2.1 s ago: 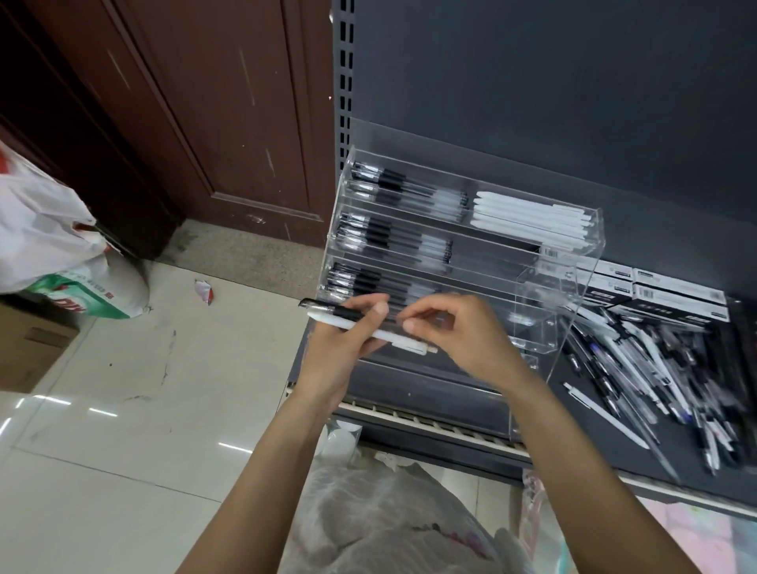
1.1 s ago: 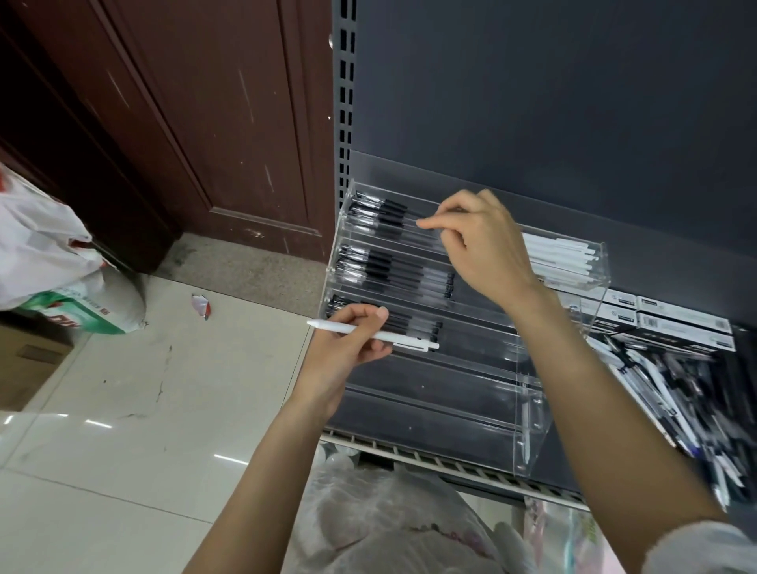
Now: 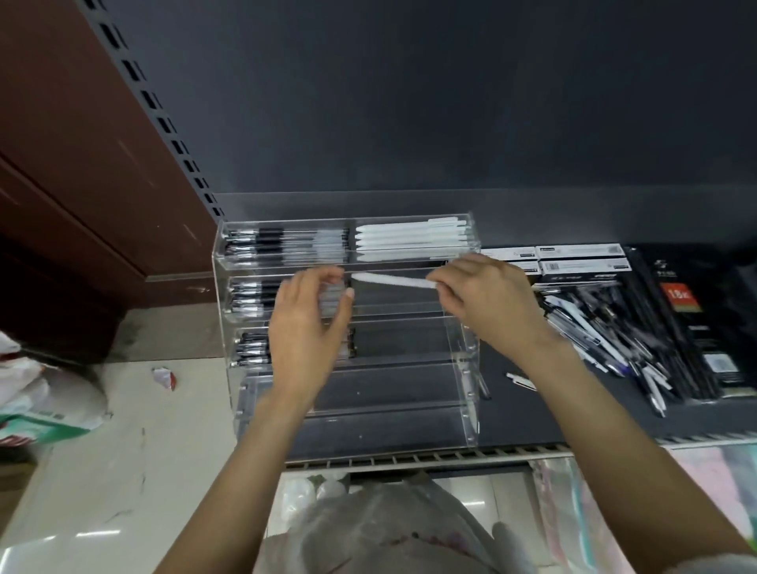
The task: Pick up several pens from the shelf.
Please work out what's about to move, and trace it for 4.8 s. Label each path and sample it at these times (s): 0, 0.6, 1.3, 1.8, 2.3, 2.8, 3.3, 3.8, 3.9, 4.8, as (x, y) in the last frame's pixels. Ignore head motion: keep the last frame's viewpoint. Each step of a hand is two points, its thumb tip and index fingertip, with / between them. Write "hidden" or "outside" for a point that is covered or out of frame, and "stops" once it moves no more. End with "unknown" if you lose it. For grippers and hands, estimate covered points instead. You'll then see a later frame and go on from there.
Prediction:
white pen: (396, 281) (404, 307) (406, 300) stops
white pen: (523, 382) (523, 382) (523, 382) (544, 391) (508, 367) (499, 357) (521, 350) (572, 372) (584, 380) (604, 365)
bunch of black and white pens: hidden hidden hidden hidden (479, 344) (478, 340) (519, 355) (576, 359) (593, 364) (606, 361)
left hand: (349, 286)/(340, 268) (385, 314)/(383, 298) (541, 384)/(550, 355) (517, 397)/(489, 359) (496, 364)/(463, 339) (489, 349)/(466, 344) (531, 353)/(535, 342) (586, 365)/(597, 357) (601, 372)/(609, 361) (607, 381)/(616, 367)
right hand: (443, 282)/(438, 288) (453, 312)/(430, 285) (624, 413)/(607, 393) (588, 399)/(577, 379) (551, 414)/(562, 388) (525, 389)/(535, 373) (551, 381)/(550, 375) (613, 324)/(607, 295) (606, 328)/(597, 278) (626, 340)/(624, 333)

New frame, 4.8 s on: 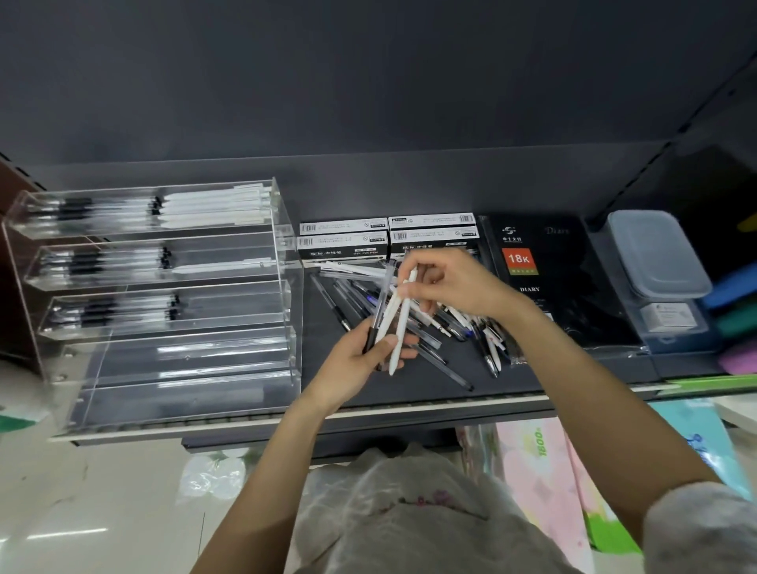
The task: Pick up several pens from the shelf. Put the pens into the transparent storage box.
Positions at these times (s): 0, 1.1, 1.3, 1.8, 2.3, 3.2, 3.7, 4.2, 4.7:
white pen: (402, 322) (400, 278) (400, 282) (432, 327) (405, 307) (390, 297) (273, 295) (136, 300) (230, 253)
bunch of black and white pens: (388, 315) (390, 290) (388, 290) (422, 317) (400, 307) (383, 301) (273, 307) (101, 331) (74, 315)
white pen: hidden hidden hidden hidden hidden hidden hidden (147, 343) (124, 319)
left hand: (393, 335)/(403, 321) (400, 299)/(417, 295) (392, 300)/(404, 297) (419, 338)/(430, 329) (396, 319)/(404, 312) (400, 318)/(401, 321) (291, 317)/(305, 307) (122, 334)/(144, 317) (97, 310)/(109, 293)
right hand: (399, 292)/(402, 287) (412, 330)/(418, 336) (431, 302)/(433, 303) (439, 268)/(426, 261) (488, 253)/(482, 249) (410, 326)/(413, 326) (315, 356)/(304, 330) (181, 323)/(173, 314) (290, 258)/(273, 256)

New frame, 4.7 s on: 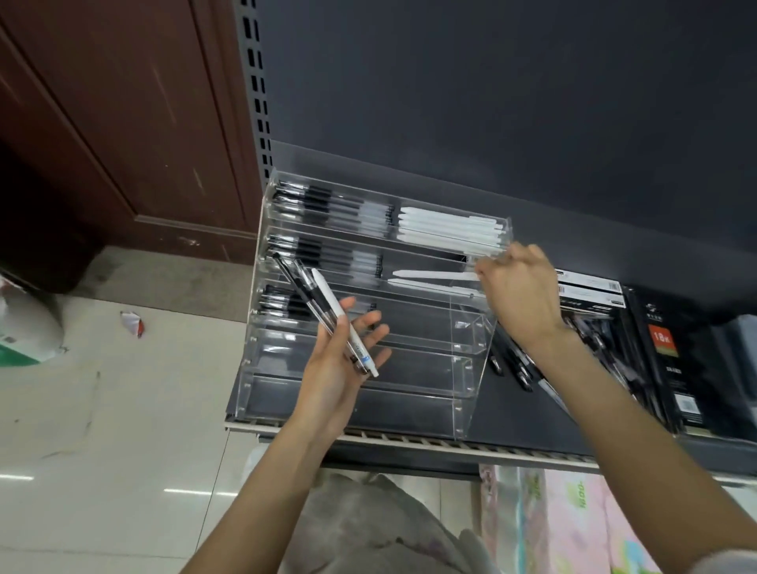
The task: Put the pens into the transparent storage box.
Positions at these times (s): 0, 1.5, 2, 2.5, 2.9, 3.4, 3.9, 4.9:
bunch of black and white pens: (323, 312) (344, 296) (347, 299) (340, 301) (299, 326) (237, 392) (274, 377) hidden
white pen: (343, 321) (432, 266) (428, 273) (438, 278) stops
left hand: (346, 313)/(360, 298) (373, 301)/(386, 286) (363, 298)/(387, 288) (366, 299)/(386, 282) (323, 327)/(346, 306) (280, 386)/(272, 381) (319, 381)/(306, 377) (310, 389)/(305, 367)
right hand: (507, 298)/(497, 293) (485, 285)/(474, 279) (505, 310)/(486, 308) (404, 333)/(398, 319) (440, 324)/(433, 311) (372, 374)/(360, 372) (331, 396)/(324, 382) (359, 365)/(346, 355)

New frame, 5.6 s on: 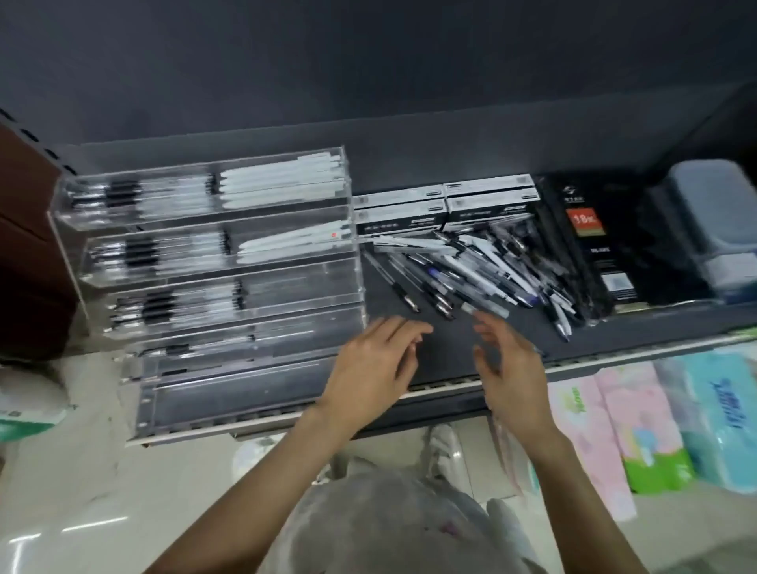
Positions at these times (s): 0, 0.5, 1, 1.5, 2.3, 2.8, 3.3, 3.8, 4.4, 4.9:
bunch of clear pens with black grips: (405, 288) (412, 285) (431, 293) (440, 292) (460, 262) (486, 264) (468, 284) (412, 337) (175, 393) (128, 405)
left hand: (409, 345)/(425, 327) (392, 311)/(410, 267) (418, 293)/(431, 269) (421, 296)/(427, 279) (472, 258)/(482, 238) (498, 270)/(500, 251) (463, 265)/(468, 258) (408, 334)/(418, 335) (163, 391)/(168, 379) (114, 400)/(126, 389)
right hand: (476, 350)/(474, 313) (511, 350)/(495, 324) (503, 340)/(492, 314) (503, 323)/(498, 302) (521, 290)/(520, 293) (501, 280)/(505, 283) (502, 299)/(503, 290) (446, 323)/(443, 320) (246, 341)/(244, 333) (233, 362)/(232, 359)

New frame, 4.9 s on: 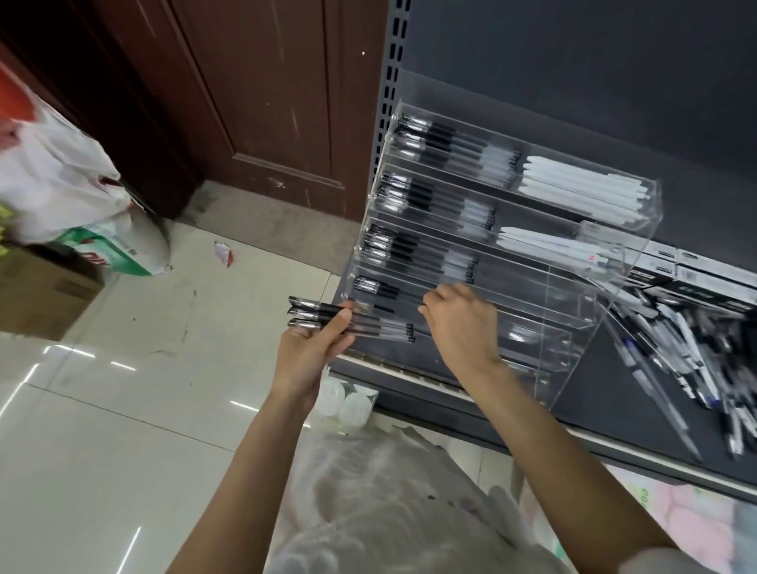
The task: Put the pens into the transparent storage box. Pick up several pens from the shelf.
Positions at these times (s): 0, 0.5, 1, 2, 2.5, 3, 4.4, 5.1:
bunch of clear pens with black grips: (351, 321) (376, 325) (359, 335) (382, 341) (379, 327) (409, 302) (419, 307) (393, 300)
left hand: (347, 312)/(351, 306) (377, 322)/(384, 311) (360, 329)/(362, 318) (378, 325)/(373, 315) (374, 311)/(361, 307) (364, 290)/(355, 276) (411, 301)/(411, 292) (636, 357)/(650, 338)
right hand: (427, 323)/(436, 322) (420, 331)/(414, 324) (440, 318)/(436, 317) (449, 304)/(448, 304) (438, 305)/(439, 304) (463, 321)/(461, 313) (464, 320)/(463, 304) (710, 433)/(713, 411)

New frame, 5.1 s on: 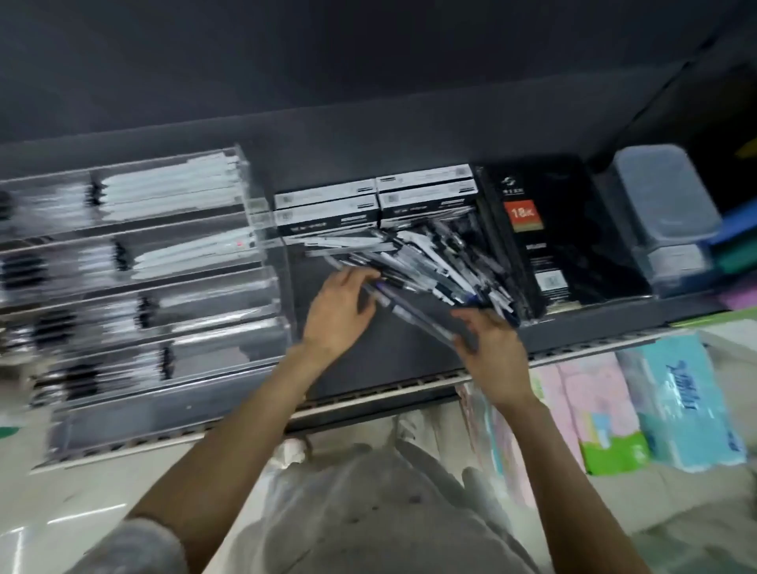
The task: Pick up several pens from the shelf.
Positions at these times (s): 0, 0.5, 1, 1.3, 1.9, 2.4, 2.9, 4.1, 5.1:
bunch of clear pens with black grips: (376, 267) (386, 265) (379, 266) (375, 190) (388, 257) (332, 315) (337, 341) (331, 320) (17, 456)
left hand: (368, 302)/(376, 277) (375, 273)/(384, 257) (361, 266)/(388, 250) (400, 194)/(419, 172) (425, 255)/(436, 219) (340, 280)/(363, 278) (361, 318)/(383, 311) (363, 305)/(368, 295) (55, 434)/(62, 435)
right hand: (457, 335)/(453, 314) (454, 311)/(452, 293) (454, 308)/(449, 289) (471, 261)/(469, 243) (417, 290)/(411, 292) (382, 323)/(379, 323) (342, 269)/(347, 270) (391, 318)/(387, 311) (141, 373)/(145, 372)

